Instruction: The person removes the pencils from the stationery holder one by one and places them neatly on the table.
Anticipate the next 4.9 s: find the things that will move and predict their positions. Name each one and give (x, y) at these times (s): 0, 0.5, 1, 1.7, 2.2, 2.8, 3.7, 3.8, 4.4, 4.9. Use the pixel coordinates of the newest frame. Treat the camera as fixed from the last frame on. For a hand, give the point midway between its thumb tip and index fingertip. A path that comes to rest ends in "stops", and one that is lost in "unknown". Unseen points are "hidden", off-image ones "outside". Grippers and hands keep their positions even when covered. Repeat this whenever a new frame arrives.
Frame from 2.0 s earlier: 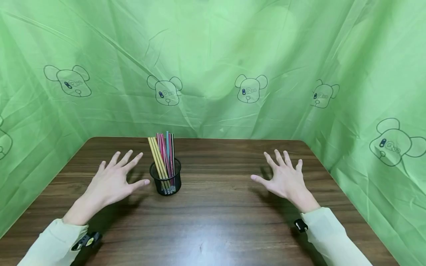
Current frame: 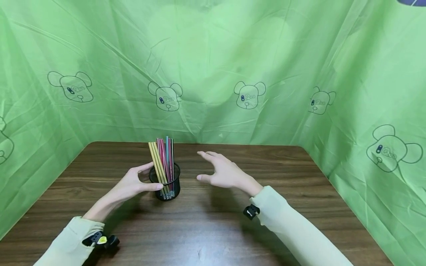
black striped pencil: (172, 166) (172, 166) (172, 166) (172, 166) (172, 165) (172, 163) (175, 155) (175, 152) (183, 143) (193, 158)
right hand: (195, 164) (180, 159) (172, 160) (169, 161) (166, 162) (166, 159) (170, 149) (170, 146) (179, 135) (189, 149)

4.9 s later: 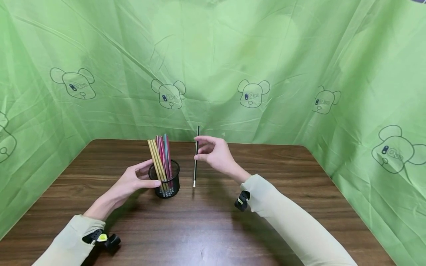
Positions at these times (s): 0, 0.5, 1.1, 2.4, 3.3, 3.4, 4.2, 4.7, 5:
black striped pencil: (196, 157) (199, 172) (198, 183) (195, 188) stops
right hand: (192, 148) (195, 164) (194, 176) (190, 181) (189, 184) (190, 184) (191, 184) (192, 183) (193, 180)

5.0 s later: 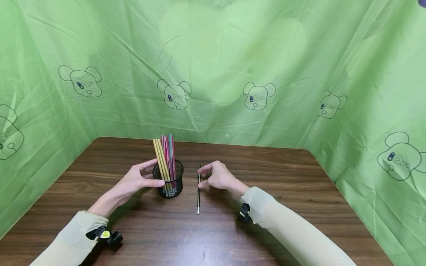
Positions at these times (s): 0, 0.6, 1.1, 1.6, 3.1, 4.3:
right hand: (196, 181) (195, 166) (183, 161) (175, 159) (167, 161) (171, 150)

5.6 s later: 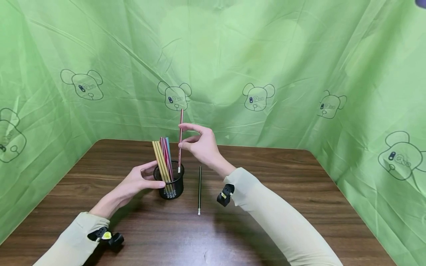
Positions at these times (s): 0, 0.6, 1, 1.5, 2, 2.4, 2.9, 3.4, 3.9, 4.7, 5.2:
red striped pencil: (180, 141) (195, 145) (207, 160) (211, 175) (210, 183) (208, 186) (208, 187) stops
right hand: (176, 135) (192, 138) (203, 153) (207, 169) (207, 177) (205, 181) (204, 183) (205, 185) stops

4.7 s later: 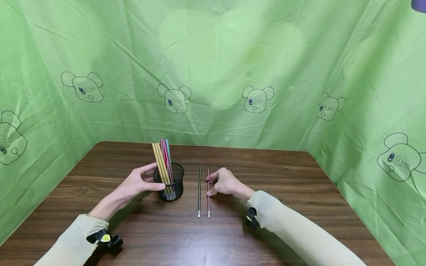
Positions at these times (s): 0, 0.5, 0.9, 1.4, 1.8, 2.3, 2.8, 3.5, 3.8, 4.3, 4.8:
right hand: (205, 190) (204, 189) (205, 189) (206, 187) (208, 181) (201, 172) (188, 167) (178, 164) (173, 164) (166, 163) (164, 164)

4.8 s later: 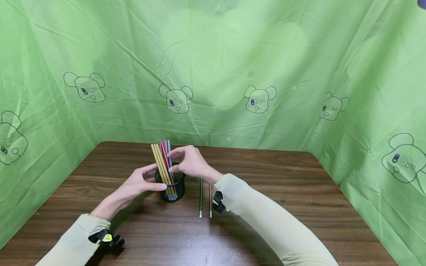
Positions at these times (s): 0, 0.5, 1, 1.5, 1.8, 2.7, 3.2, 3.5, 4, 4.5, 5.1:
light blue pencil: (171, 165) (172, 165) (175, 160) (178, 156) (180, 153) (187, 142) (199, 142) (205, 146) (211, 156) (215, 174) (219, 184)
right hand: (165, 165) (166, 165) (169, 157) (172, 151) (174, 148) (182, 136) (196, 136) (201, 140) (208, 150) (213, 167) (216, 179)

